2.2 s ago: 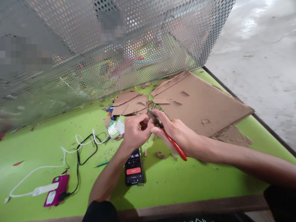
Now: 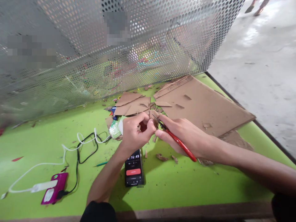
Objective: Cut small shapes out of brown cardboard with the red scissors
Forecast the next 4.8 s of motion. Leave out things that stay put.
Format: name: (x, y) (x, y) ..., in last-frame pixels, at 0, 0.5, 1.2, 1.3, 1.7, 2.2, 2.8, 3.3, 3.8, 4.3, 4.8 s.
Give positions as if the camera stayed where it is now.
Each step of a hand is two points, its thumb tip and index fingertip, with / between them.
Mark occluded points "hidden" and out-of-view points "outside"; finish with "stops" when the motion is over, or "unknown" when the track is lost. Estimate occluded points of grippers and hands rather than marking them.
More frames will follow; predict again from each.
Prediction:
small brown cardboard cutout: (153, 117) (153, 117) (154, 118) (154, 118) (154, 118) (155, 118) (156, 118) (156, 118) (156, 118) (147, 113) (150, 112)
left hand: (152, 120)/(148, 130) (152, 120)/(148, 130) (153, 121)/(148, 131) (152, 121)/(148, 131) (154, 121)/(148, 132) (153, 121)/(148, 131) (153, 122)/(149, 131) (153, 122)/(149, 132) (154, 124)/(149, 132) (145, 113)/(143, 124) (147, 113)/(148, 123)
right hand: (152, 132)/(156, 127) (152, 132)/(157, 126) (152, 133)/(157, 128) (152, 133)/(158, 130) (153, 134)/(160, 132) (153, 130)/(160, 131) (156, 128)/(163, 133) (156, 127)/(162, 132) (155, 131)/(165, 134) (157, 129)/(164, 133) (156, 128)/(168, 132)

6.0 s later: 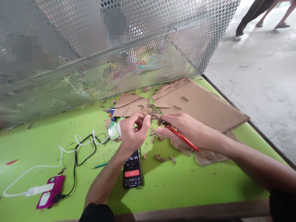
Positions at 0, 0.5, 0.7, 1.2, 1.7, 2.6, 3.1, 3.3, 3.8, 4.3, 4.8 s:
red and yellow scissors: (171, 128) (170, 129) (170, 130) (169, 130) (170, 130) (171, 132) (170, 132) stops
small brown cardboard cutout: (147, 113) (147, 113) (147, 114) (150, 116) (152, 118) (155, 120) (153, 119) stops
left hand: (149, 116)/(148, 124) (149, 117)/(148, 125) (148, 116)/(147, 124) (152, 119)/(149, 126) (155, 122)/(152, 129) (158, 124)/(155, 131) (157, 123)/(152, 131) (157, 123)/(154, 131) (155, 122)/(152, 131) stops
right hand: (153, 130)/(164, 131) (153, 133)/(163, 130) (153, 134)/(161, 128) (152, 134)/(158, 120) (153, 135)/(154, 108) (153, 134)/(157, 124) (153, 132)/(156, 124) (153, 132)/(154, 119) (152, 130)/(153, 122) (153, 134)/(152, 125) (154, 133)/(154, 125)

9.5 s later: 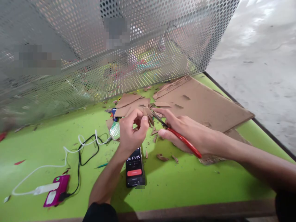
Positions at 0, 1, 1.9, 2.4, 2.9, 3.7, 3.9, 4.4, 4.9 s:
small brown cardboard cutout: (148, 115) (153, 117) (153, 118) (152, 118) (146, 113) (145, 111) (145, 111) (152, 115) (155, 116)
left hand: (146, 116)/(142, 126) (155, 121)/(151, 129) (154, 121)/(150, 130) (154, 121)/(149, 130) (143, 112)/(142, 121) (140, 110)/(140, 119) (142, 111)/(141, 119) (156, 118)/(151, 126) (158, 121)/(155, 129)

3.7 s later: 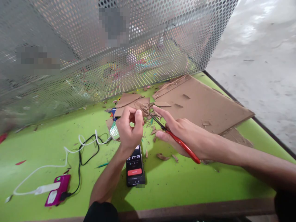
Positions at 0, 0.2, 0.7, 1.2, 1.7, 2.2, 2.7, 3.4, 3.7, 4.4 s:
red and yellow scissors: (172, 135) (172, 136) (171, 132) (170, 131) (170, 131) (169, 131) (169, 131) (169, 131) (169, 133) (171, 120)
small brown cardboard cutout: (144, 111) (145, 111) (152, 115) (154, 116) (154, 116) (155, 116) (154, 117) (154, 117) (150, 113) (147, 117)
left hand: (140, 110)/(139, 119) (141, 110)/(140, 119) (155, 118)/(151, 126) (158, 120)/(154, 128) (158, 121)/(153, 129) (158, 120)/(154, 128) (158, 120)/(154, 128) (159, 120)/(153, 128) (151, 116)/(148, 125) (147, 110)/(145, 118)
right hand: (154, 131)/(153, 109) (154, 133)/(152, 110) (156, 128)/(154, 105) (156, 126)/(154, 105) (155, 127)/(153, 106) (155, 127)/(153, 105) (155, 126)/(153, 106) (156, 126)/(152, 107) (154, 129)/(152, 107) (153, 124)/(156, 120)

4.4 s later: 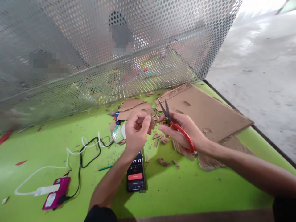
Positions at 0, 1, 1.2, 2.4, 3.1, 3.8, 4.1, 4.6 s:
red and yellow scissors: (173, 125) (181, 114) (179, 114) (181, 115) (187, 107) (181, 110) (181, 110) (177, 120)
small brown cardboard cutout: (151, 121) (159, 118) (159, 118) (163, 122) (170, 111) (166, 114) (166, 114) (165, 130)
left hand: (151, 115)/(149, 122) (154, 120)/(149, 116) (156, 121)/(150, 116) (156, 126)/(154, 119) (158, 141)/(161, 139) (161, 136)/(161, 136) (161, 142)/(163, 142) (159, 130)/(161, 128)
right hand: (157, 128)/(159, 124) (166, 113)/(170, 119) (164, 116)/(168, 117) (165, 120)/(169, 120) (171, 107)/(176, 112) (166, 111)/(173, 116) (166, 111)/(173, 116) (165, 129)/(168, 128)

